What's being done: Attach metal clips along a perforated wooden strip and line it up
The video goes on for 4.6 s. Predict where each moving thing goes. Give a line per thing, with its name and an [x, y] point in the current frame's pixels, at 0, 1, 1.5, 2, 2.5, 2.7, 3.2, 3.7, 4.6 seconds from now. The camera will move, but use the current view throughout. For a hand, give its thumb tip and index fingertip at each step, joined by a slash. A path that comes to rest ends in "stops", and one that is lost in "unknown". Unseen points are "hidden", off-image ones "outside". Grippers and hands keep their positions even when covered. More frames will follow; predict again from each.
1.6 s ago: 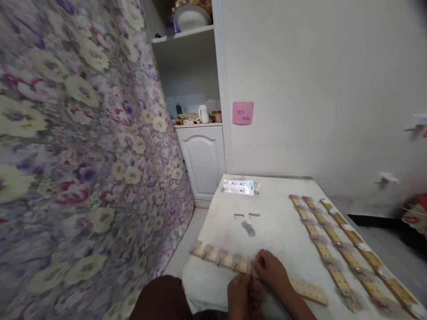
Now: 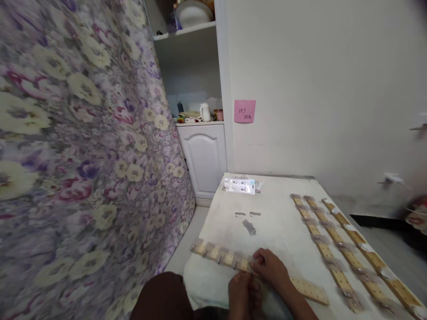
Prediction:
clear adhesive pad with metal hook: [251, 228] [251, 228] [251, 229] [260, 233] [277, 259] [279, 264] [281, 276] [282, 277] [290, 287]
right hand: [255, 264]/[256, 261] [255, 266]/[254, 256] [259, 232]/[258, 234] [268, 235]/[268, 238] [285, 262]/[286, 267] [286, 269]/[289, 274] [295, 283]/[292, 283] [290, 278]/[289, 279] [287, 275]/[288, 279]

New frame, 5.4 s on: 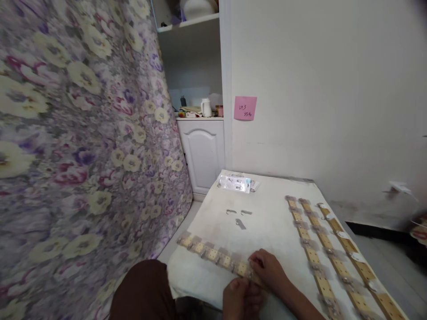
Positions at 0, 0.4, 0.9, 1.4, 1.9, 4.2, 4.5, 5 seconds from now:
clear adhesive pad with metal hook: [240, 223] [240, 223] [240, 223] [240, 223] [240, 223] [252, 220] [280, 235] [261, 276]
left hand: [249, 275]/[249, 286] [249, 275]/[248, 286] [248, 274]/[247, 285] [248, 274]/[248, 285] [248, 273]/[248, 285] [248, 279]/[253, 293] [259, 298]/[259, 305] [264, 282]/[260, 283]
right hand: [254, 262]/[251, 265] [254, 264]/[250, 265] [253, 269]/[249, 263] [253, 269]/[249, 263] [253, 271]/[249, 262] [256, 221]/[257, 223] [282, 241]/[286, 246] [266, 284]/[271, 288]

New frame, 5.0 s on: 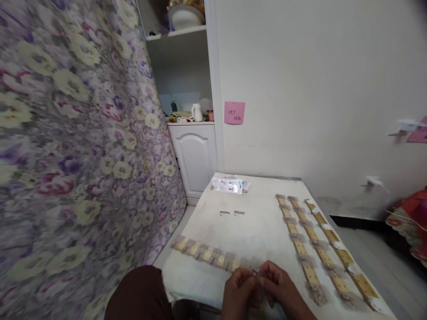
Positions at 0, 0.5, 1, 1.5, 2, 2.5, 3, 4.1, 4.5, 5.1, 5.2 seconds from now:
clear adhesive pad with metal hook: [254, 273] [259, 278] [256, 277] [262, 284] [260, 278] stops
left hand: [255, 277]/[252, 278] [257, 282]/[255, 289] [253, 276]/[250, 283] [262, 289]/[259, 293] [258, 283]/[256, 292] [257, 277]/[256, 287] stops
right hand: [257, 278]/[263, 281] [263, 274]/[263, 276] [265, 269]/[268, 279] [262, 278]/[265, 281] [265, 272]/[266, 275] [264, 266]/[265, 271] [265, 267]/[266, 271] [276, 256]/[276, 260] [263, 272]/[260, 265] stops

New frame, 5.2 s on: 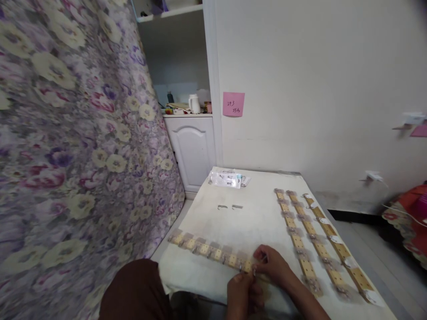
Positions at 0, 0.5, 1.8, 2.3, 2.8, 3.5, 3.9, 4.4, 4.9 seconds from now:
clear adhesive pad with metal hook: [237, 207] [237, 207] [236, 202] [265, 240] [282, 275] [274, 274] stops
right hand: [258, 267]/[256, 258] [260, 258]/[258, 256] [244, 207]/[242, 209] [270, 236]/[273, 242] [280, 262]/[283, 269] [274, 264]/[275, 268] stops

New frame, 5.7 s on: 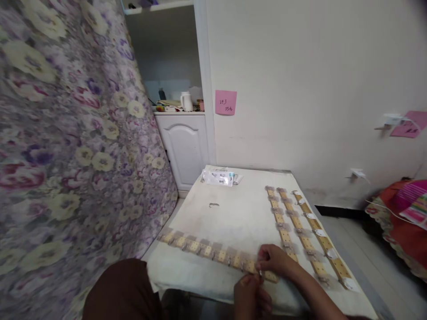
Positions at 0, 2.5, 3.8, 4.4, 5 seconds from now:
clear adhesive pad with metal hook: [213, 204] [253, 252] [244, 264] [253, 267] [275, 274]
left hand: [258, 272]/[261, 282] [244, 258]/[241, 258] [239, 254]/[235, 263] [249, 267]/[245, 269] [280, 286]/[277, 291]
right hand: [260, 268]/[261, 263] [259, 247]/[263, 255] [256, 269]/[255, 265] [258, 252]/[260, 258] [277, 263]/[272, 262]

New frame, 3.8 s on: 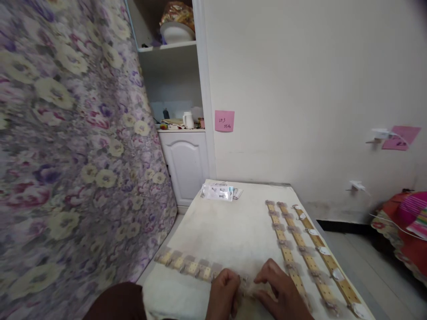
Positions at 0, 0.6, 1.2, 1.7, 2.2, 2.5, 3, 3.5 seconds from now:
clear adhesive pad with metal hook: [246, 286] [255, 290] [280, 299] stops
left hand: [240, 275]/[236, 286] [251, 290]/[247, 293] [285, 313]/[283, 319] [281, 305]/[283, 317] unknown
right hand: [258, 292]/[256, 288] [259, 272]/[262, 280] [281, 286]/[275, 284] [283, 287]/[274, 282] [284, 288]/[273, 284] [283, 288]/[273, 283] [284, 294]/[272, 283] [284, 297]/[273, 287]

